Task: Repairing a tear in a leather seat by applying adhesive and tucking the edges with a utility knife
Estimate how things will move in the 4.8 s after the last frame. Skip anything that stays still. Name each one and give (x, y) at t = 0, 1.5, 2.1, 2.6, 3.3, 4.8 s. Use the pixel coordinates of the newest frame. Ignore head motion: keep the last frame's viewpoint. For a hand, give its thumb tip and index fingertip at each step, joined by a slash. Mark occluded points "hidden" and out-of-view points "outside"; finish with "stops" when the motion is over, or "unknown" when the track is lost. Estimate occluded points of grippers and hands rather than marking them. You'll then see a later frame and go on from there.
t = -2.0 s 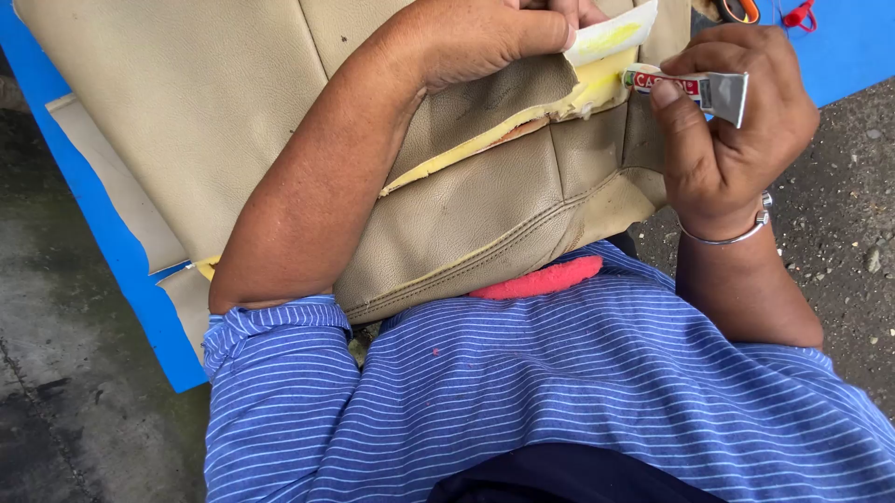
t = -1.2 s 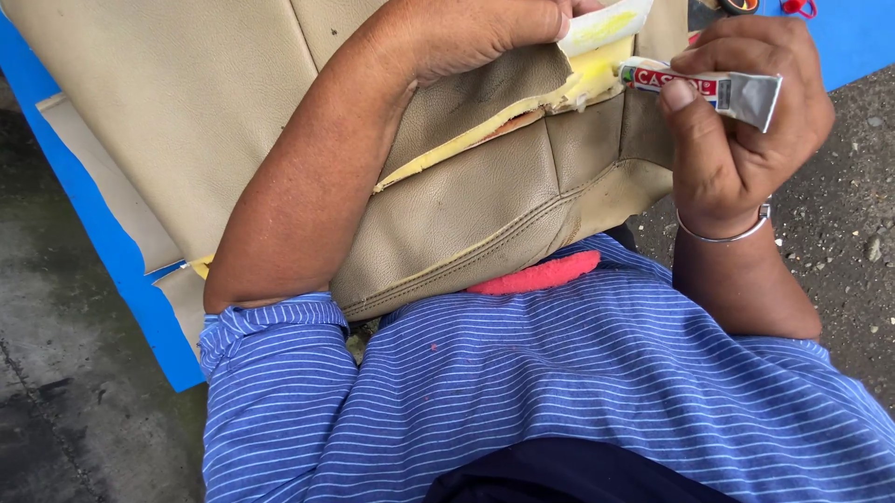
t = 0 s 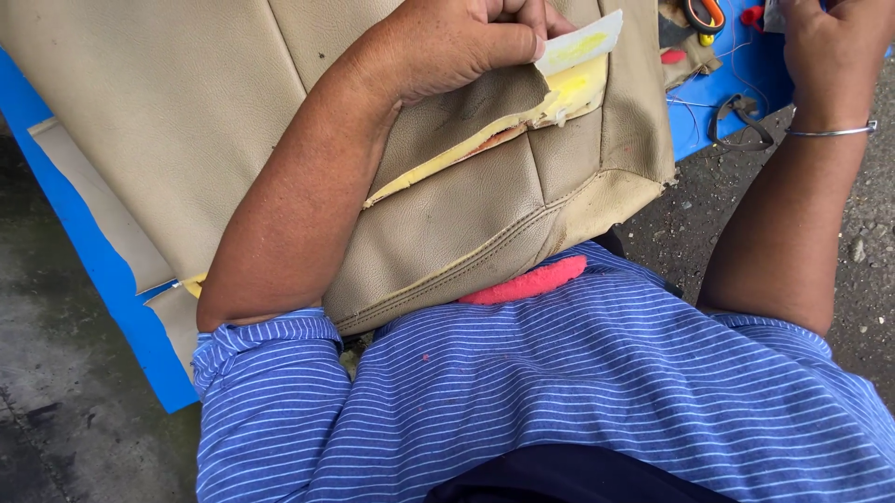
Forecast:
left hand: (534, 51)/(536, 57) (566, 89)/(557, 79) (564, 75)/(552, 56) (557, 65)/(541, 59) (555, 72)/(542, 61) (585, 36)/(564, 40)

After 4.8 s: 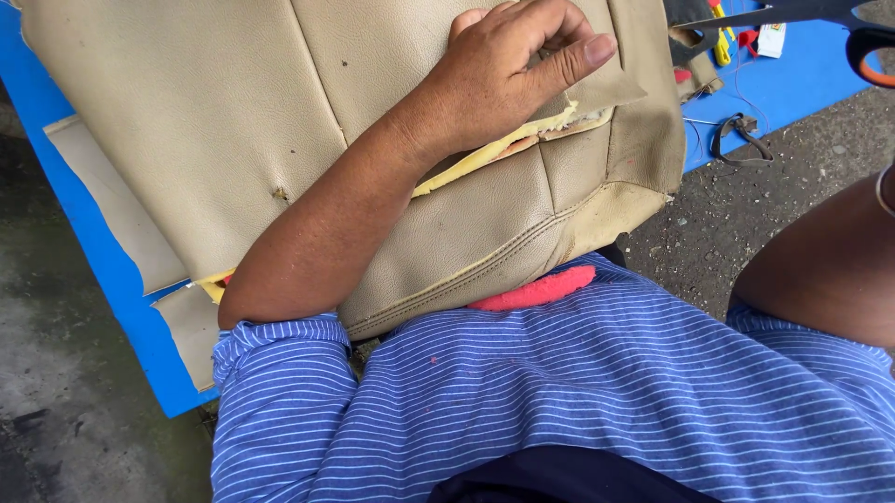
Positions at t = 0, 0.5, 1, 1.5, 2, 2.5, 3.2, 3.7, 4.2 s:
scissors with black and orange handles: hidden outside (653, 33) (711, 94) (681, 72) (683, 83) (717, 140) (744, 97) (786, 7)
left hand: (606, 49)/(583, 54) outside unknown

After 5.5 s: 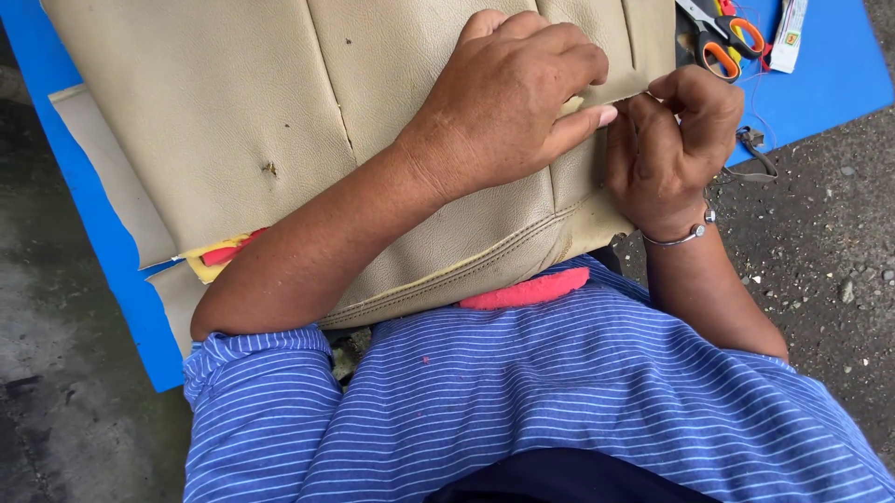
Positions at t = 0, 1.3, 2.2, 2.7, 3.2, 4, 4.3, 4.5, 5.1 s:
left hand: (611, 120)/(589, 88) (586, 73)/(568, 81) (591, 74)/(578, 68) (583, 75)/(575, 74) (598, 111)/(601, 60) (607, 113)/(596, 72) (605, 132)/(590, 77) (595, 113)/(580, 81) (588, 93)/(572, 82)
right hand: (626, 108)/(634, 102) (597, 98)/(628, 57) (626, 85)/(651, 74) (612, 87)/(631, 77) (640, 87)/(640, 91) (634, 74)/(633, 67) (630, 72)/(634, 74) (635, 58)/(645, 61) (614, 80)/(612, 76)

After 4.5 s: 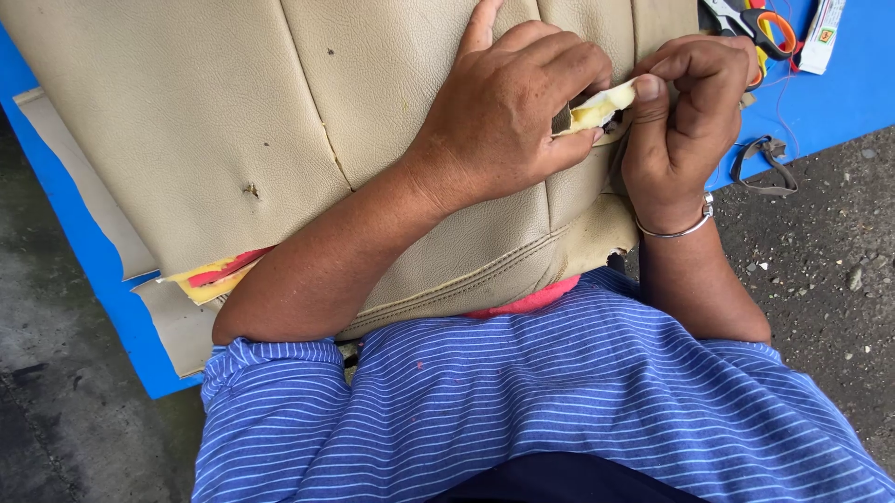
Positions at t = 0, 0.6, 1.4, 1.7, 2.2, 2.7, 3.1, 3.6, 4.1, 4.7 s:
left hand: (605, 128)/(589, 95) (597, 108)/(580, 96) (596, 93)/(579, 93) (600, 92)/(579, 92) (576, 134)/(584, 93) (581, 105)/(574, 92) (578, 109)/(571, 89) (571, 102)/(572, 85) (567, 111)/(568, 91) (575, 123)/(573, 93)
right hand: (654, 74)/(664, 73) (628, 102)/(625, 89) (614, 125)/(631, 76) (630, 114)/(627, 84) (642, 80)/(634, 77) (594, 91)/(606, 90) (637, 91)/(595, 77) (601, 103)/(594, 90) (580, 93)/(595, 93) (571, 134)/(586, 99)

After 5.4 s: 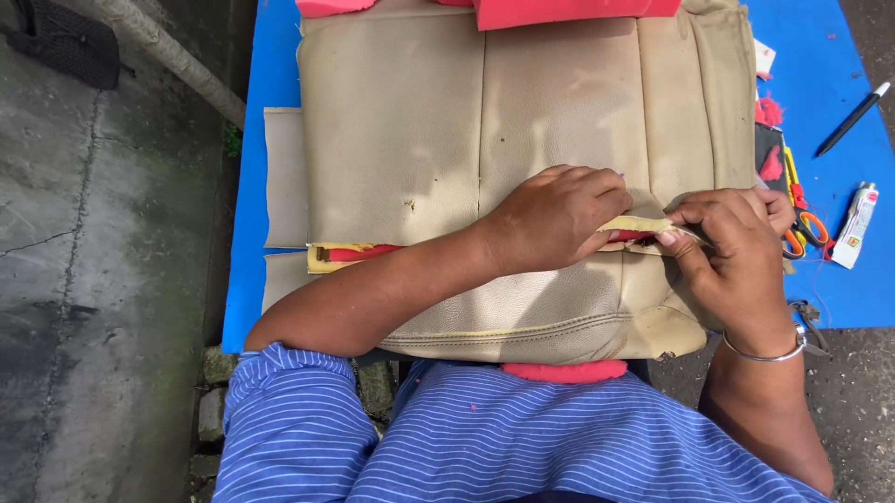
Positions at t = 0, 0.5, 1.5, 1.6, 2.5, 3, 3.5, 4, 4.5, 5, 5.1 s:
adhesive tube: (856, 225) (856, 225) (856, 225) (856, 225) (862, 227) (864, 228) outside (665, 221) (627, 240) stops
left hand: (608, 233)/(623, 209) (625, 239)/(624, 214) (573, 218)/(575, 215) (571, 216)/(571, 214) (559, 226)/(541, 230) (540, 248)/(538, 222) (519, 254)/(523, 214) (517, 233)/(525, 221) (519, 215)/(520, 217) (530, 228)/(527, 220) (532, 229)/(526, 220)
right hand: (662, 230)/(672, 224) (658, 216)/(667, 218) (621, 231)/(633, 187) (602, 215)/(612, 204) (602, 217)/(588, 222) outside (884, 209)/outside (652, 233)/(668, 201) (629, 250)/(658, 214) (631, 244)/(675, 198) (627, 249)/(668, 212)

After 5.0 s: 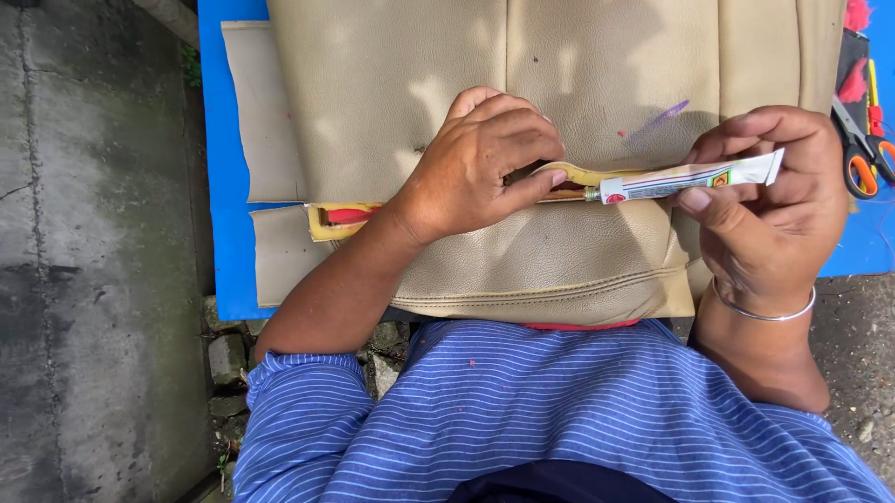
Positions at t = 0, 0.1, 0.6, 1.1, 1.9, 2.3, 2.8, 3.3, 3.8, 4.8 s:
adhesive tube: (685, 179) (689, 180) (728, 165) (695, 205) (738, 192) (699, 198) (661, 222) (660, 220) (645, 223) (767, 199)
left hand: (563, 173)/(558, 161) (565, 174)/(557, 162) (581, 172)/(569, 163) (585, 149)/(567, 155) (615, 165)/(590, 165) (615, 153)/(595, 156) (612, 156)/(593, 156) (609, 155)/(589, 161) (605, 155)/(586, 161) (607, 150)/(594, 155)
right hand: (686, 189)/(748, 129) (681, 195)/(736, 147) (759, 173)/(764, 151) (690, 207)/(740, 195) (743, 186)/(781, 168) (689, 200)/(731, 183) (655, 225)/(675, 217) (648, 227)/(658, 222) (637, 224)/(651, 223) (770, 218)/(815, 192)

